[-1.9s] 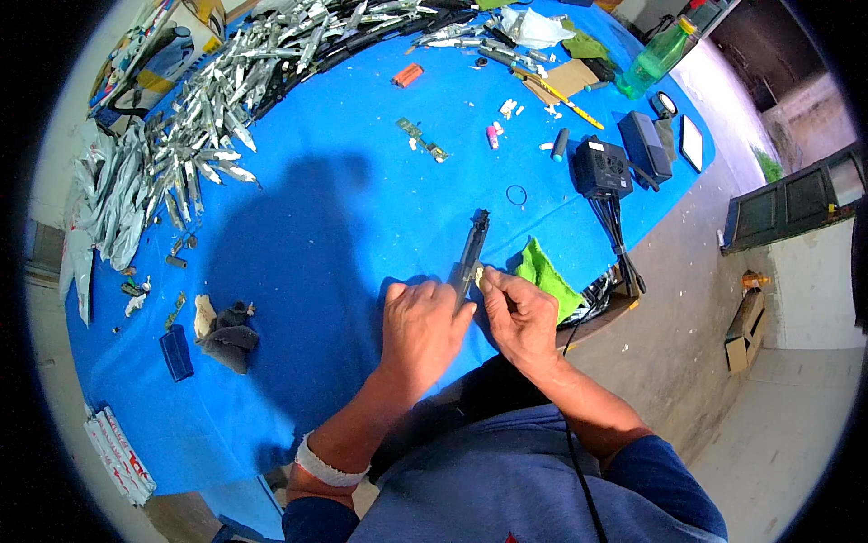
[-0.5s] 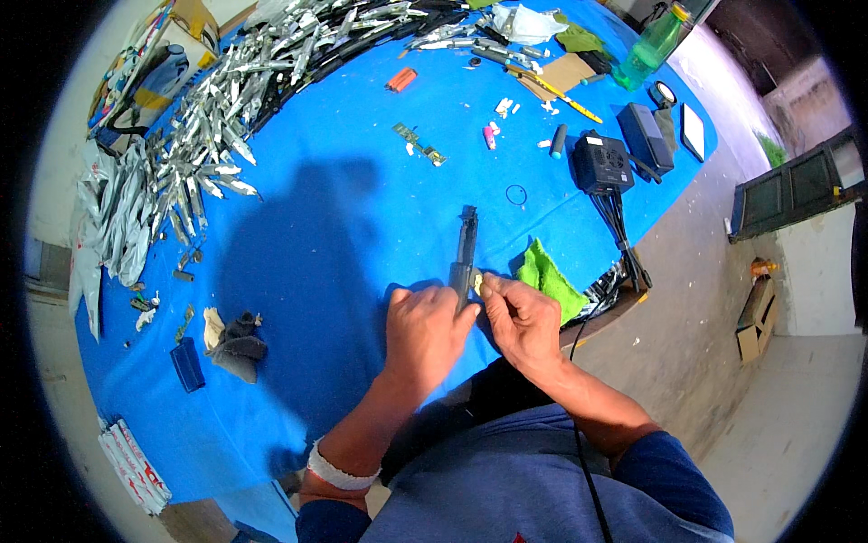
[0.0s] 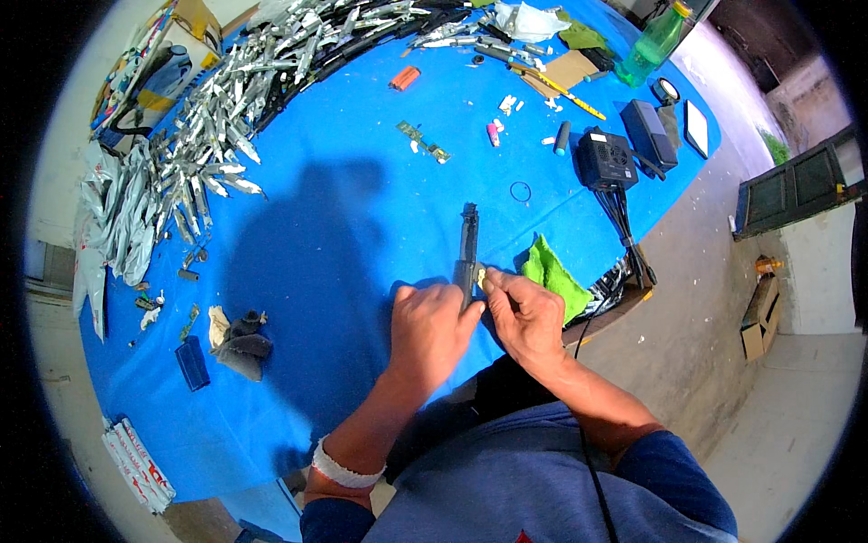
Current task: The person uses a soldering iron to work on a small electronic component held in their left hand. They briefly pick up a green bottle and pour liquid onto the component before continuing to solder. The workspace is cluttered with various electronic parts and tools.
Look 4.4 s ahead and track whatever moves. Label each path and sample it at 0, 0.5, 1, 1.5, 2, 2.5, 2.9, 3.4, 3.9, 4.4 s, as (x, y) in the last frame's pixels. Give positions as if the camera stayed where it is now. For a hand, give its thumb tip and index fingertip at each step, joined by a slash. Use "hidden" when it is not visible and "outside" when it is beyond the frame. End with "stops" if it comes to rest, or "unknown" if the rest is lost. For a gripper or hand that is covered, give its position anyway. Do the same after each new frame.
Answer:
flat wooden scraper stick: (483, 278) (484, 275) (483, 278) (477, 284) (499, 258) (507, 253) (514, 249) stops
left hand: (481, 306)/(455, 316) (480, 306)/(454, 315) (481, 308)/(456, 317) (478, 310)/(456, 315) (476, 311)/(453, 320) (476, 310)/(448, 321) (475, 311)/(449, 319) (476, 307)/(444, 322) (464, 308)/(438, 324) (458, 320)/(431, 328)
right hand: (491, 286)/(491, 276) (490, 282)/(490, 273) (489, 285)/(490, 278) (486, 291)/(487, 283) (501, 267)/(502, 248) (468, 276)/(472, 246) (466, 273)/(473, 266) (588, 282)/(602, 297) (669, 163)/(685, 152) (638, 46)/(657, 47)

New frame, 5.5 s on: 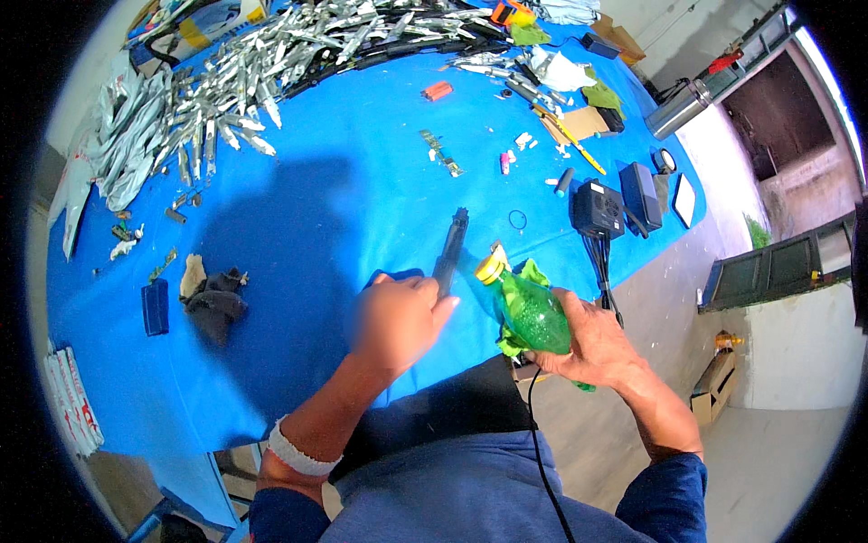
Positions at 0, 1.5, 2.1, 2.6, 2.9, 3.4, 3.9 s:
green plastic bottle with yellow cap: (534, 315) (506, 319) stops
right hand: (535, 359)/(554, 293) (519, 348)/(535, 290) (523, 350)/(537, 282) (527, 344)/(536, 276) (528, 342)/(535, 272) (535, 347)/(540, 281) (532, 346)/(540, 280)

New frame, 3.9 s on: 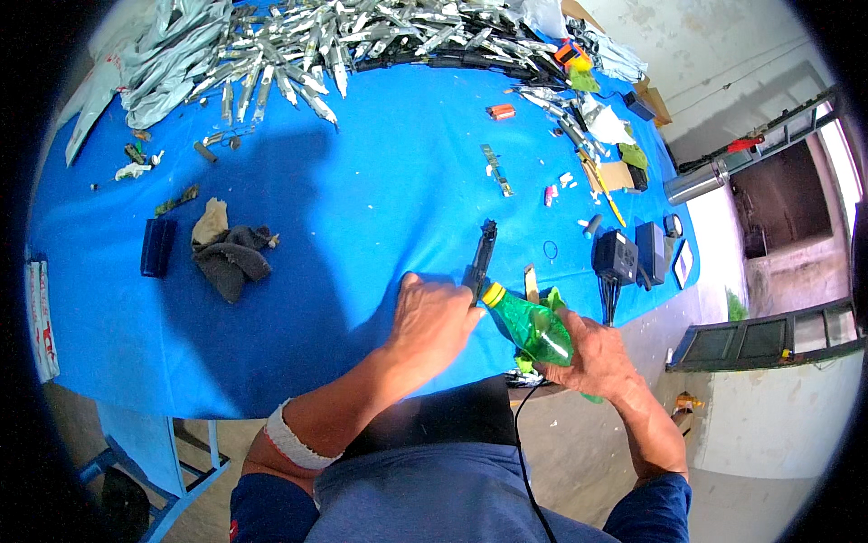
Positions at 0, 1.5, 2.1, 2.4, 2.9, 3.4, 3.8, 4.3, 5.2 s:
long black electronic component: (480, 262) (441, 250) (441, 246) (457, 279) (479, 317) (483, 318) (483, 311) (410, 253) (401, 240)
green plastic bottle with yellow cap: (540, 335) (580, 349) (550, 369) (534, 393) (547, 408) (596, 417) (717, 346) (710, 219) (693, 205)
left hand: (481, 314)/(457, 316) (431, 292)/(404, 304) (428, 285)/(399, 296) (431, 309)/(412, 334) (448, 341)/(443, 368) (454, 350)/(450, 368) (446, 348)/(439, 372) (382, 298)/(381, 328) (375, 285)/(373, 313)
right hand: (541, 368)/(560, 309) (556, 375)/(583, 334) (530, 397)/(556, 347) (516, 421)/(538, 373) (525, 425)/(550, 386) (578, 424)/(602, 394) (709, 340)/(719, 333) (704, 206)/(711, 211) (586, 195)/(592, 183)

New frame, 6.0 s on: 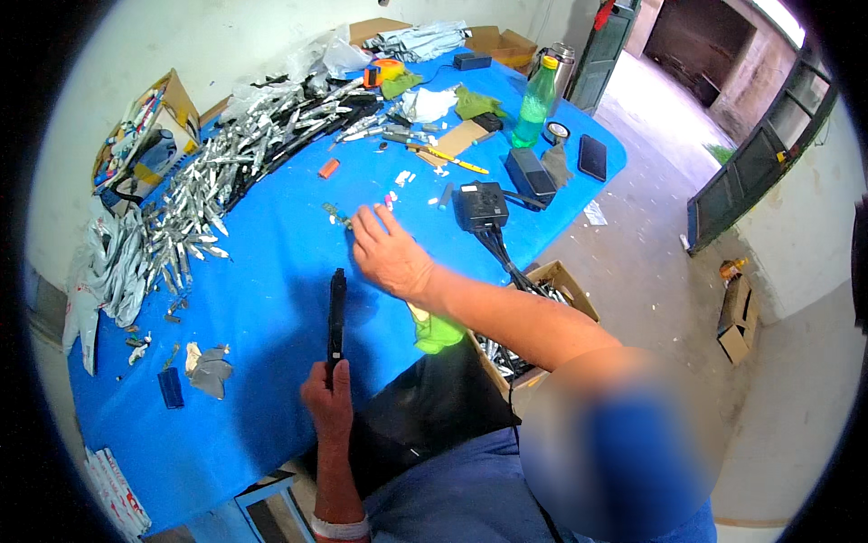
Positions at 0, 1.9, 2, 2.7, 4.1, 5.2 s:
long black electronic component: (335, 323) (365, 333) stops
left hand: (342, 361)/(340, 380) (497, 331)/(489, 330) (500, 332)/(492, 329) (517, 372)/(514, 362) (585, 450)/(591, 436) (637, 478)/(628, 461)
right hand: (363, 260)/(362, 238) (385, 248)/(376, 222) (389, 240)/(381, 213) (409, 217)/(417, 195) (399, 215)/(406, 191) (393, 237)/(389, 217)

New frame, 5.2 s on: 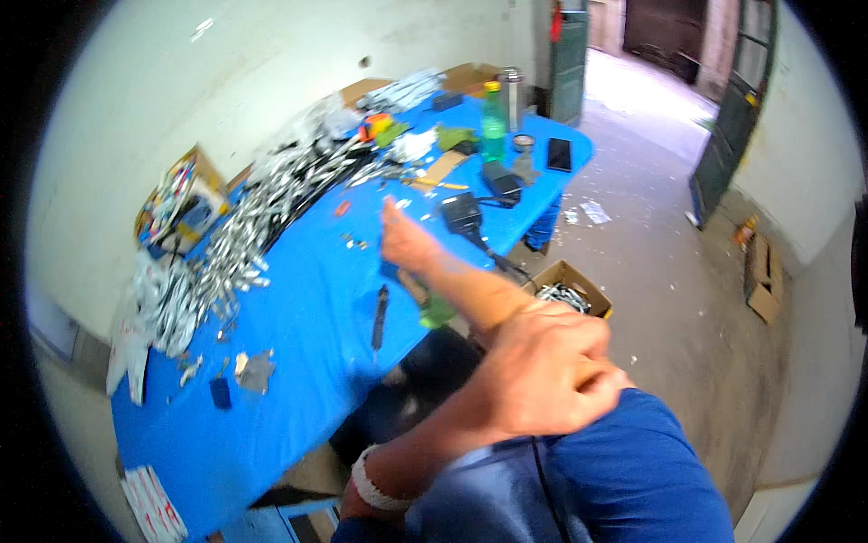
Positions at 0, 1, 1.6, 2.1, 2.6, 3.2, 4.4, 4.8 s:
long black electronic component: (380, 318) (380, 318) (380, 318) (390, 321) (402, 327) (405, 325) (416, 327) (409, 321)
flat wooden scraper stick: (412, 286) (412, 286) (412, 286) (408, 279) (409, 273) (396, 257) (390, 293) (383, 290)
left hand: (602, 380)/(588, 364) (592, 302)/(569, 313) (434, 321)/(429, 334) (394, 347)/(378, 353) (406, 354)/(386, 354) (409, 350)/(388, 352) (413, 350)/(393, 350) (404, 346)/(390, 351)
right hand: (398, 248)/(394, 234) (410, 255)/(414, 246) (423, 280)/(438, 278) (429, 299)/(434, 283) (436, 291)/(439, 281) (422, 263)/(426, 264) (414, 309)/(416, 308) (408, 305)/(410, 300)

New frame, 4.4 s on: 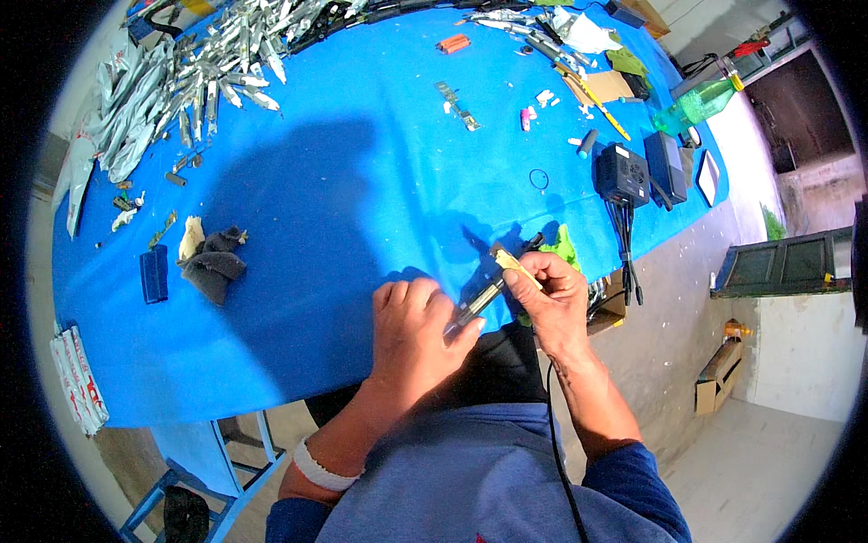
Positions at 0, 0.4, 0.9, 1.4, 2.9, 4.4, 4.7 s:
flat wooden scraper stick: (517, 269) (516, 267) (516, 255) (506, 267) (495, 295) stops
right hand: (507, 275)/(511, 274) (507, 271)/(512, 264) (517, 260)/(517, 264) (510, 278)/(500, 258) (499, 303)/(496, 308) (506, 304)/(507, 304) (503, 309)/(505, 310)

